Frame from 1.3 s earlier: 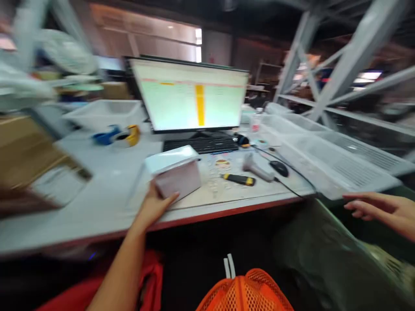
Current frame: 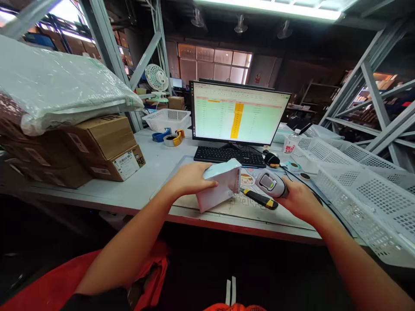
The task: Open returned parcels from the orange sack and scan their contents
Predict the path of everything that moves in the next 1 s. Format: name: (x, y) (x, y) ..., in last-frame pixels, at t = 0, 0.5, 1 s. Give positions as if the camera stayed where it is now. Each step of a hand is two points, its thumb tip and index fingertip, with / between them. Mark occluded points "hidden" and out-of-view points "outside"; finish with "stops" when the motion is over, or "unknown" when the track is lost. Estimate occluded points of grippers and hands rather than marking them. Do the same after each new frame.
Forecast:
white product box: (219, 184) (202, 177) (201, 178)
gray barcode scanner: (272, 184) (278, 182) (283, 187)
left hand: (216, 182)/(214, 167) (197, 184)/(184, 166) (197, 191)/(187, 181)
right hand: (272, 194)/(274, 187) (272, 182)/(280, 179) (245, 166)/(242, 160)

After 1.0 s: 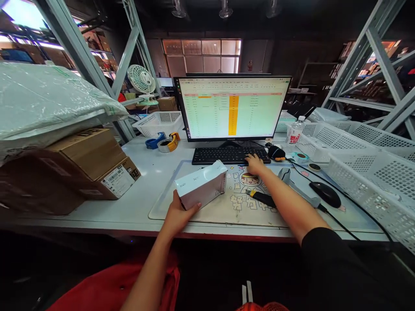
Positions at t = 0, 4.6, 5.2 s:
gray barcode scanner: (293, 184) (283, 180) (289, 169)
brown Sbeauty cardboard box: hidden (228, 226) (235, 217)
left hand: (199, 202)/(187, 191) (212, 250)/(234, 239) (225, 249)/(248, 242)
right hand: (248, 165)/(245, 159) (287, 193)/(293, 186) (292, 190)/(305, 180)

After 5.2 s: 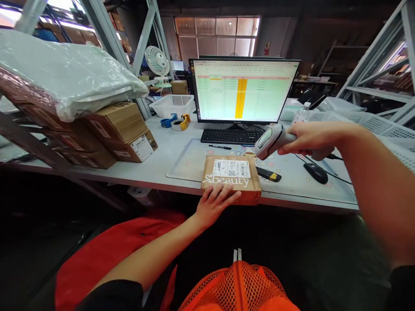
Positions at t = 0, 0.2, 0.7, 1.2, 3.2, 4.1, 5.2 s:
gray barcode scanner: (279, 140) (271, 138) (274, 154) hidden (279, 160) stops
brown Sbeauty cardboard box: (231, 177) (230, 176) (210, 158) (210, 157) (207, 163) (214, 160) (215, 158)
yellow and black utility knife: (268, 175) (268, 175) (268, 175) (268, 175) (268, 165) (252, 156) (269, 152)
left hand: (222, 199)/(239, 193) (218, 195)/(235, 182) (211, 158)/(210, 140) (210, 157)/(209, 141) (219, 145)/(206, 138) (206, 139)/(195, 142) (210, 152)/(202, 144)
right hand: (276, 152)/(290, 148) (269, 150)/(279, 149) (271, 159)/(280, 158) (250, 145)/(253, 148) (253, 153)/(257, 162) (235, 144)/(235, 148) (252, 147)/(249, 142)

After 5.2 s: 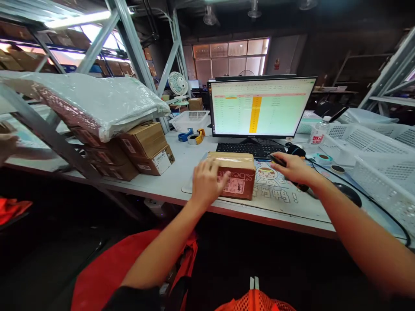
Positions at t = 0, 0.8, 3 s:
yellow and black utility knife: (289, 170) (241, 157) (276, 192)
left hand: (226, 169)/(219, 160) (228, 176)/(224, 171) (228, 173)/(232, 169)
right hand: (269, 164)/(266, 158) (241, 161)/(237, 164) (250, 165)/(248, 150)

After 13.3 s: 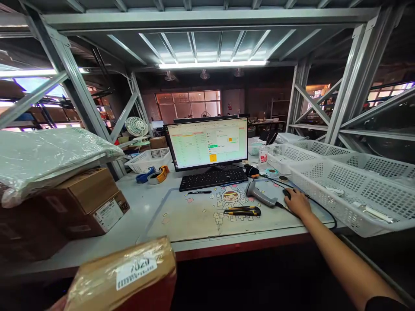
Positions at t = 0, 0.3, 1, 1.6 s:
taped cardboard box with number sticker: hidden (170, 220) (197, 208) (202, 214)
right hand: (287, 196)/(286, 189) (287, 196)/(287, 189) (283, 189)/(286, 184) (255, 195)/(259, 192)

